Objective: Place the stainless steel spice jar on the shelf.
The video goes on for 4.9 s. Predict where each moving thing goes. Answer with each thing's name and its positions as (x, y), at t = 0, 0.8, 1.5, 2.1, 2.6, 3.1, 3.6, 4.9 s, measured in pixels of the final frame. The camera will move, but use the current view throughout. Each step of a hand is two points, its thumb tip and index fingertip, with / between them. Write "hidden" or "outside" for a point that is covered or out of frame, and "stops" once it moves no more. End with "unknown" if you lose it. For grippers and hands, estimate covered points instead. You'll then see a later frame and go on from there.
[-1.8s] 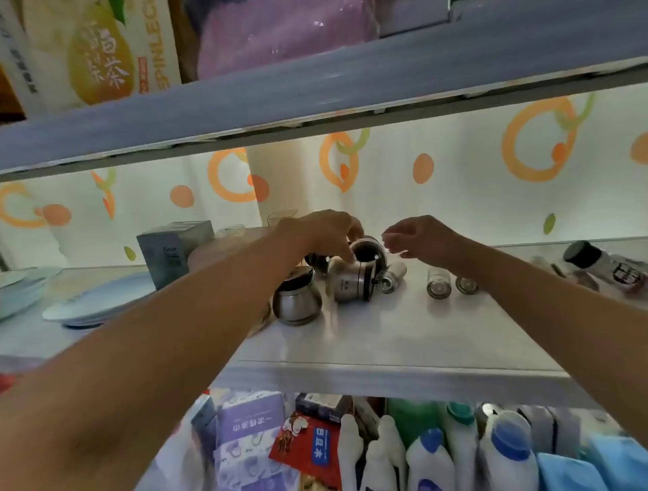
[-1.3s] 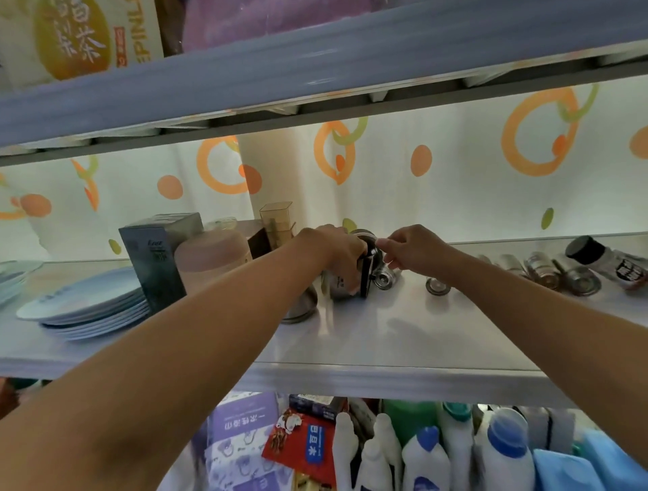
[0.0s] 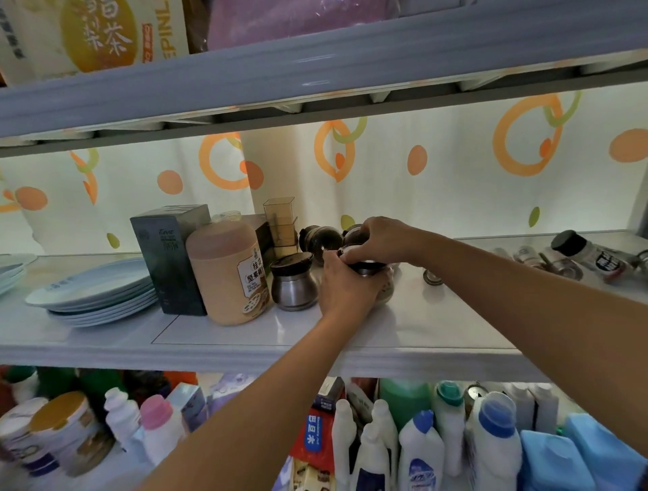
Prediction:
left hand: (393, 266)/(348, 257) (329, 258)/(337, 274) (312, 261)/(336, 272) (313, 260)/(333, 271) (274, 275)/(288, 280) unknown
right hand: (342, 256)/(357, 253) (407, 243)/(390, 267) (406, 253)/(390, 273) (399, 256)/(388, 273) (311, 181)/(309, 212) (285, 210)/(301, 240) (294, 207)/(316, 240) (277, 211)/(297, 240)

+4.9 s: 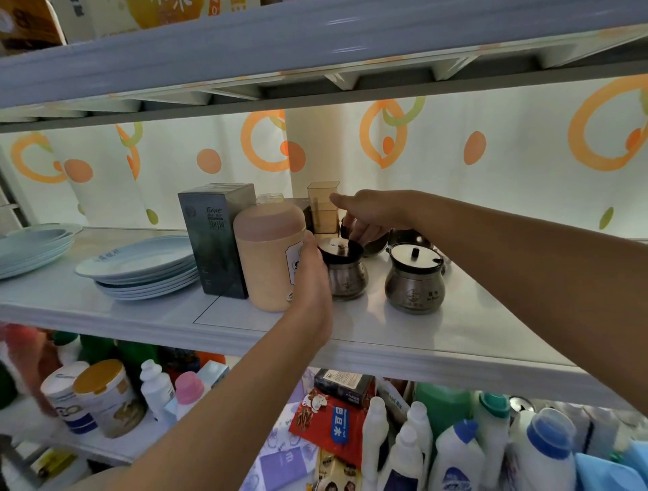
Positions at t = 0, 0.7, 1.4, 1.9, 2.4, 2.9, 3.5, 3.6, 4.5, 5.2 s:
stainless steel spice jar with silver lid: (372, 244) (372, 244) (372, 244) (372, 244) (372, 244) (372, 244) (372, 224) (372, 223) (376, 229) (375, 229)
left hand: (315, 237)/(328, 246) (332, 221)/(334, 234) (331, 221)/(331, 228) (346, 162)/(354, 181) (365, 148)/(356, 173) (360, 184)/(338, 207) (360, 183)/(350, 221) (362, 187)/(363, 216) (365, 170)/(354, 191) (363, 175)/(356, 201)
right hand: (329, 195)/(345, 227) (344, 190)/(360, 224) (352, 190)/(364, 227) (393, 130)/(389, 173) (416, 129)/(411, 166) (367, 166)/(370, 195) (355, 189)/(366, 213) (359, 187)/(369, 209) (381, 175)/(389, 195) (354, 186)/(362, 202)

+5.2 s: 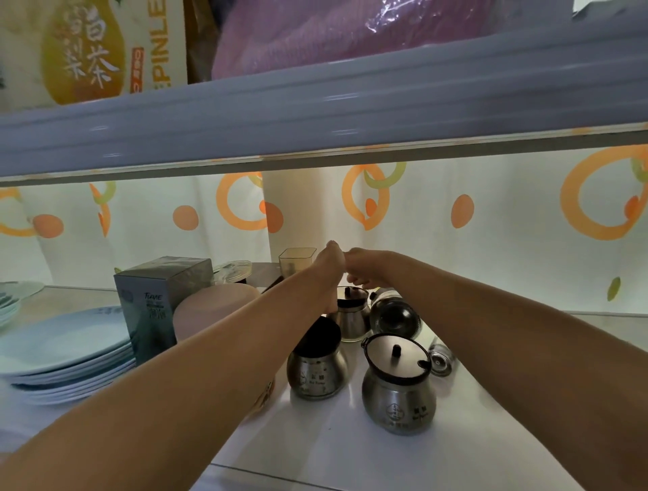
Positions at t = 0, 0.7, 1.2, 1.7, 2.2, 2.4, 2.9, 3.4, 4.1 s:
stainless steel spice jar with silver lid: (351, 313) (341, 316) (343, 317) (343, 318) (356, 327) stops
left hand: (338, 248)/(332, 273) (319, 241)/(314, 261) (327, 254)/(340, 268) (324, 247)/(317, 265) (327, 247)/(318, 260) (335, 240)/(327, 256) (375, 230)/(368, 256) (371, 224)/(366, 250) (394, 254)/(371, 269)
right hand: (331, 258)/(339, 275) (330, 246)/(350, 264) (329, 247)/(344, 269) (337, 245)/(355, 265) (338, 239)/(355, 260) (345, 233)/(359, 255) (390, 224)/(396, 253) (444, 221)/(446, 253) (414, 259)/(417, 284)

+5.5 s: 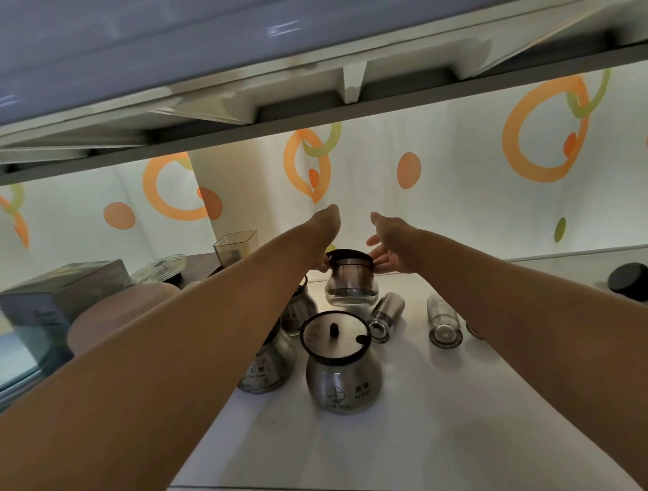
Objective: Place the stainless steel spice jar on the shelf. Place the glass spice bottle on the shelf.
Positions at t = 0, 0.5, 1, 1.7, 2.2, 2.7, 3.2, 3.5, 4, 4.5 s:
stainless steel spice jar with spout: (351, 277) (351, 290) (355, 290) (349, 289) stops
glass spice bottle with steel sleeve: (385, 316) (385, 316) (385, 316) (385, 316) (385, 316) (398, 327) (411, 336) (411, 322) (410, 300) (406, 299)
right hand: (372, 220)/(365, 248) (369, 220)/(365, 252) (368, 227)/(372, 256) (372, 222)/(375, 251) (429, 206)/(424, 240) (443, 234)/(434, 265) (435, 237)/(435, 261) (427, 248)/(425, 259) (401, 272)/(405, 271) (397, 289)/(398, 260)

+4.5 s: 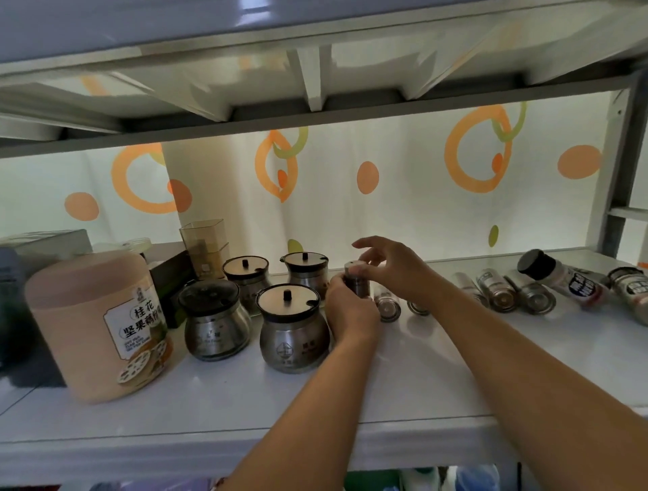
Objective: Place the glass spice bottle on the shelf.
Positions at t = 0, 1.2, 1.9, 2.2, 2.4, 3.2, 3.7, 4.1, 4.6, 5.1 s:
glass spice bottle with steel sleeve: (386, 305) (393, 294) (391, 286) (389, 283) (389, 285) (389, 284) (387, 282) stops
glass spice bottle with steel sleeve: (418, 307) (418, 307) (418, 307) (418, 307) (418, 307) (418, 307) (418, 307) (418, 307) (428, 290) (428, 291)
left hand: (363, 297)/(358, 275) (412, 293)/(393, 317) (393, 299)/(384, 308) (394, 300)/(382, 301) (391, 302)/(376, 299) (401, 304)/(403, 301) (397, 301)/(396, 293) (397, 297)/(392, 291) (428, 304)/(425, 305) (431, 308)/(431, 294)
right hand: (348, 269)/(351, 245) (390, 271)/(401, 285) (388, 258)/(383, 267) (383, 257)/(382, 264) (383, 257)/(381, 254) (386, 266)/(387, 250) (379, 269)/(383, 268) (377, 268)/(386, 268) (416, 256)/(433, 260) (416, 265)/(430, 269)

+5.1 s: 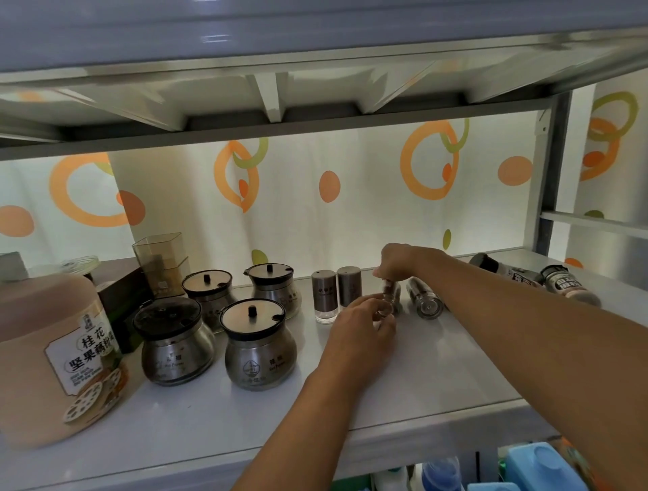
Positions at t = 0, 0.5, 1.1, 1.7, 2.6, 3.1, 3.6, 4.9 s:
glass spice bottle with steel sleeve: (390, 297) (395, 301) (390, 303) (376, 303) stops
glass spice bottle with steel sleeve: (424, 299) (424, 299) (424, 299) (424, 299) (424, 299) (421, 287) (423, 287) (427, 263)
left hand: (393, 314)/(392, 300) (390, 322)/(402, 311) (395, 309)/(381, 298) (378, 315)/(369, 310) (441, 295)/(430, 275) (433, 297)/(409, 288) (434, 294)/(407, 283) (452, 273)/(418, 249)
right hand: (378, 272)/(390, 275) (377, 275)/(391, 280) (377, 283)/(382, 267) (372, 316)/(371, 291) (441, 221)/(431, 243) (412, 228)/(420, 249) (405, 243)/(416, 259) (420, 242)/(418, 240)

